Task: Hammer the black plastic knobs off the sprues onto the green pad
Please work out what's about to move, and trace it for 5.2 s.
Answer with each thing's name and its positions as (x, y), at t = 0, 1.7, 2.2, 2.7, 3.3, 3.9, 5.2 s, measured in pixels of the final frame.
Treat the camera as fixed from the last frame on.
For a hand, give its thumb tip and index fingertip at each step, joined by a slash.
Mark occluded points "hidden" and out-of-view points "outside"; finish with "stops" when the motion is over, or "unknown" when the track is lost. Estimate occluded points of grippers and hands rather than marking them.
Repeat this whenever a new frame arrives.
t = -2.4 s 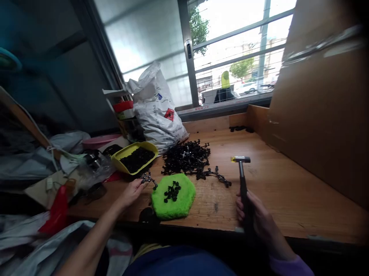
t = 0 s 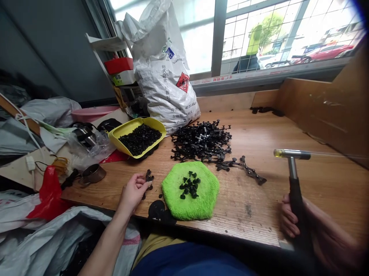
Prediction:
small mallet with yellow tip and black handle: (296, 198) (297, 197) (295, 196) (293, 195) (295, 199) hidden (222, 199)
black plastic sprue with knobs: (148, 182) (148, 175) (146, 183) (149, 188) (168, 192) (167, 191) (167, 189)
left hand: (152, 181)/(146, 176) (177, 175)/(176, 177) (150, 181)/(144, 185) (151, 191)/(149, 184) (169, 193)/(165, 190) (172, 190)/(162, 190) (170, 188)/(163, 186)

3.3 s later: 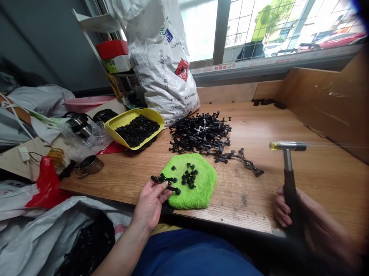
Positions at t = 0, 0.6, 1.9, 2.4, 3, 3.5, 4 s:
small mallet with yellow tip and black handle: (291, 190) hidden (219, 190) (216, 191) (203, 186) (209, 178) (214, 175)
black plastic sprue with knobs: (165, 183) (164, 182) (164, 180) (165, 182) (165, 181) (166, 179) (167, 174)
left hand: (166, 184)/(162, 181) (169, 181)/(159, 181) (167, 179)/(160, 177) (169, 179)/(162, 177) (170, 178)/(162, 176) (169, 177)/(164, 172) (170, 171)/(169, 168)

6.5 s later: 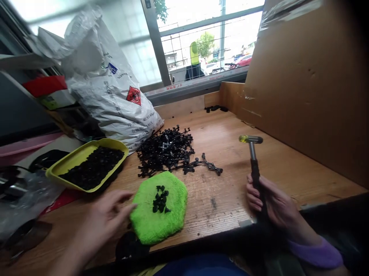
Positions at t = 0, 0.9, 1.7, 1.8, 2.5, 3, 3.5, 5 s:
small mallet with yellow tip and black handle: (256, 176) (248, 176) (247, 178) (249, 178) (252, 180) (254, 178) (250, 177) hidden
black plastic sprue with knobs: (210, 165) (210, 165) (210, 165) (210, 165) (210, 165) (215, 157) (122, 192) (140, 216)

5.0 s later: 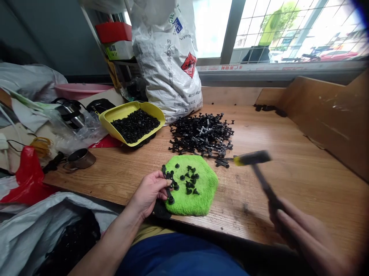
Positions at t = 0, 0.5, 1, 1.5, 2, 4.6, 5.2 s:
small mallet with yellow tip and black handle: hidden (223, 189) (216, 190) (226, 188) (225, 191) (314, 204) (312, 200)
left hand: (173, 181)/(168, 181) (173, 181)/(167, 182) (174, 180)/(166, 181) (177, 181)/(173, 178) (179, 180)/(175, 176) (185, 159)/(183, 158) (225, 156)/(230, 157)

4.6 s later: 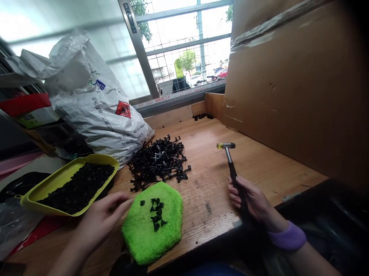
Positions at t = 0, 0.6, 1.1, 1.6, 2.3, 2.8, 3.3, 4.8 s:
small mallet with yellow tip and black handle: (235, 180) (234, 178) (231, 179) (229, 181) (229, 177) (229, 177) (186, 185) (175, 191)
black plastic sprue with knobs: (183, 174) (179, 172) (121, 223) (122, 220) (132, 203) stops
left hand: (134, 201)/(135, 200) (178, 174)/(181, 173) (114, 224)/(119, 221) (127, 225)/(129, 217) (132, 201)/(131, 199) (135, 201)/(130, 201) (134, 199)/(128, 201) (132, 200)/(130, 198)
right hand: (234, 178)/(234, 183) (236, 178)/(232, 183) (235, 178)/(231, 186) (231, 184)/(228, 186) (234, 182)/(229, 184) (233, 183)/(229, 185) (192, 196)/(194, 197) (185, 193)/(188, 197)

